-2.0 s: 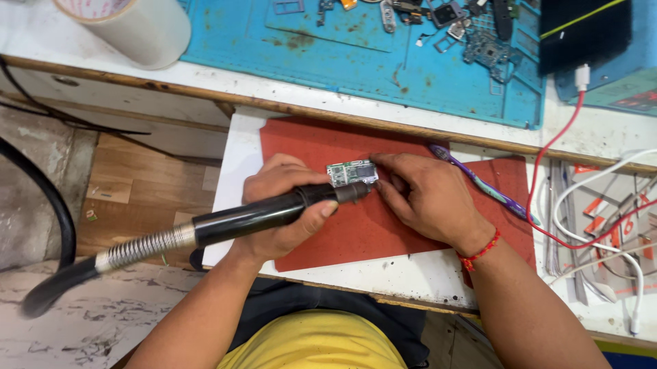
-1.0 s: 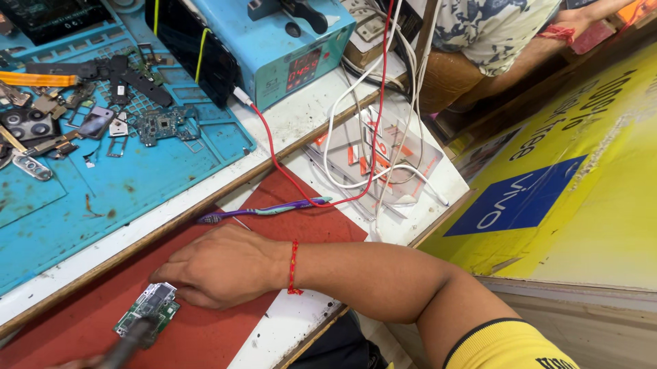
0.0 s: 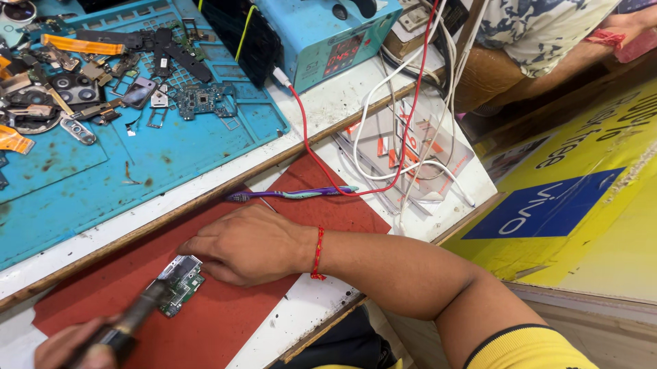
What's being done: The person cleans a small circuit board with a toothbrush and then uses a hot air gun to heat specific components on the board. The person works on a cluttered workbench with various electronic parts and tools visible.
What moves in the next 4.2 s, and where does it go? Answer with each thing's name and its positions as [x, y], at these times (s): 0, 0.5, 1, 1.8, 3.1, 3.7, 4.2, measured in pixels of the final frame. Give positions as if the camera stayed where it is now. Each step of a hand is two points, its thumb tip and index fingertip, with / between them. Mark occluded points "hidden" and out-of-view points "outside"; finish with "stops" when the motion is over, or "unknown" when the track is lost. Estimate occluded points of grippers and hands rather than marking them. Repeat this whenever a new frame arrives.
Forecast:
black hot air gun: [99, 353] [82, 360] outside outside outside outside outside
small green circuit board: [177, 284] [173, 285] [181, 280] [161, 284] [174, 277] [166, 287] [161, 284]
left hand: [110, 340]/[109, 324] [105, 351]/[105, 322] [109, 345]/[101, 323] [113, 349]/[101, 326] [96, 353]/[83, 332] [102, 351]/[84, 336] [117, 349]/[94, 336]
right hand: [206, 269]/[184, 253] [205, 268]/[182, 253] [213, 264]/[186, 247] [195, 270]/[170, 253] [203, 268]/[179, 247] [194, 270]/[166, 258] [195, 272]/[168, 258]

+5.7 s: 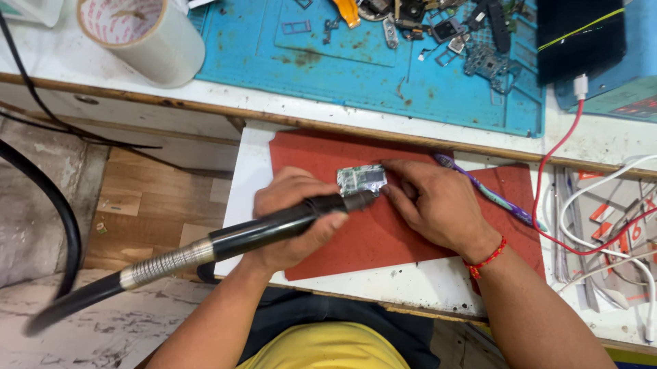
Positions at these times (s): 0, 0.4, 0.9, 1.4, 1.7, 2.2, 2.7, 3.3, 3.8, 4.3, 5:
black hot air gun: [272, 228] [273, 223] [272, 230] [271, 229] [263, 219] [263, 218] [266, 221] [271, 226] [262, 227] [263, 225] [255, 222]
left hand: [337, 209]/[327, 187] [341, 211]/[331, 187] [341, 211]/[332, 189] [339, 210]/[331, 191] [332, 200]/[323, 180] [332, 201]/[324, 183] [336, 204]/[326, 182] [338, 214]/[332, 191] [326, 204]/[317, 185] [327, 207]/[322, 188] [319, 199]/[314, 184]
right hand: [388, 191]/[384, 163] [389, 193]/[383, 163] [388, 191]/[384, 164] [388, 192]/[383, 164] [388, 192]/[382, 165] [388, 194]/[383, 166] [391, 193]/[386, 165] [390, 195]/[384, 165] [394, 192]/[387, 164] [384, 203]/[379, 167] [387, 202]/[381, 169]

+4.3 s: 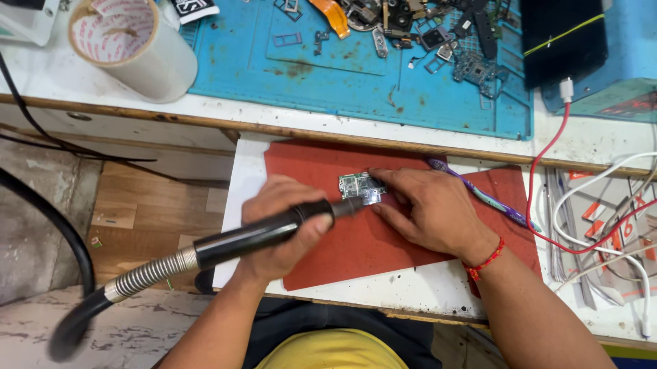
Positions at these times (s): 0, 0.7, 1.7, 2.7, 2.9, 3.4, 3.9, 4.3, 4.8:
black hot air gun: [259, 235] [251, 232] [259, 241] [248, 226] [259, 229] [246, 231] [240, 225] [261, 237] [271, 236]
left hand: [323, 215]/[317, 196] [314, 207]/[309, 192] [326, 220]/[313, 195] [321, 208]/[308, 189] [325, 214]/[312, 192] [315, 208]/[303, 190] [305, 200]/[293, 182] [324, 216]/[312, 195] [333, 219]/[318, 193]
right hand: [379, 209]/[373, 173] [382, 207]/[375, 175] [381, 199]/[377, 174] [381, 202]/[376, 178] [381, 201]/[374, 177] [392, 193]/[380, 166] [385, 195]/[378, 168] [387, 196]/[378, 172] [382, 201]/[376, 177]

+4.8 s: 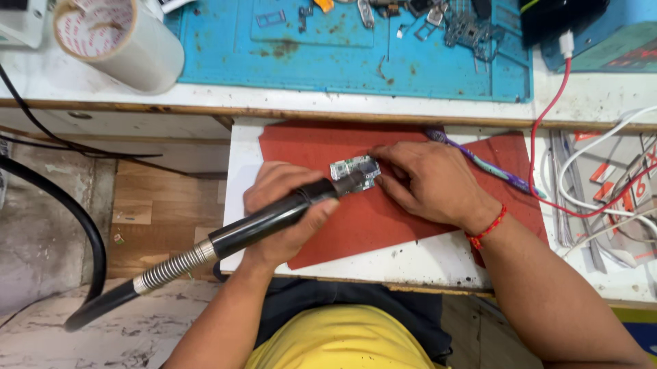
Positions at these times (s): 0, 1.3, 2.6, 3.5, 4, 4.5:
black hot air gun: [269, 219] [250, 210] [252, 211] [260, 215] [257, 213] [253, 211]
small green circuit board: [355, 172] [357, 176] [367, 160] [360, 162] [357, 165] [355, 172]
left hand: [329, 199]/[313, 174] [319, 191]/[306, 172] [310, 183]/[297, 163] [320, 192]/[308, 172] stops
right hand: [381, 180]/[373, 155] [384, 179]/[376, 154] [389, 175]/[378, 143] [384, 169]/[379, 143] [381, 170]/[375, 144] [381, 174]/[374, 149]

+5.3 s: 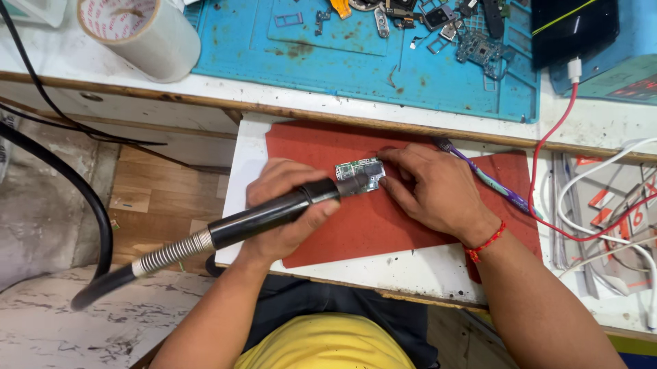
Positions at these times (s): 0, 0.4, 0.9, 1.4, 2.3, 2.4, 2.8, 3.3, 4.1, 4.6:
black hot air gun: [267, 215] [257, 206] [264, 217] [271, 223] [254, 208] [266, 220] [259, 211] [255, 215] [273, 219] [257, 218]
left hand: [336, 207]/[322, 179] [331, 195]/[317, 171] [334, 210]/[324, 186] [339, 214]/[326, 185] [329, 202]/[320, 178] [334, 207]/[323, 180] [330, 206]/[320, 179] [332, 207]/[318, 177] [340, 216]/[328, 186] [323, 196]/[311, 176]

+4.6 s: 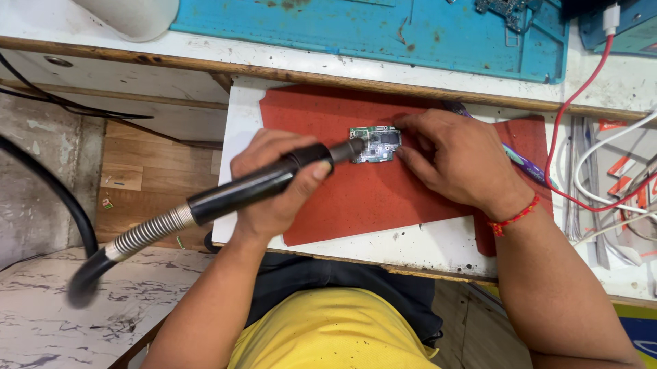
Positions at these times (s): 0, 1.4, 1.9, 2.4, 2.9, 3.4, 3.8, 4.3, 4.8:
black hot air gun: [253, 188] [259, 215] [245, 208] [235, 208] [234, 200] [235, 196] [240, 205] [235, 203] [239, 207]
small green circuit board: [375, 144] [370, 145] [362, 142] [359, 149] stops
left hand: [327, 164]/[312, 142] [328, 203]/[315, 168] [309, 181]/[298, 155] [297, 174]/[289, 155] [293, 170]/[290, 156] [300, 176]/[300, 166] [301, 175]/[298, 162] [292, 172]/[288, 158] [304, 174]/[294, 156]
right hand: [402, 153]/[395, 123] [401, 147]/[395, 126] [389, 151]/[381, 122] [386, 155]/[376, 122] stops

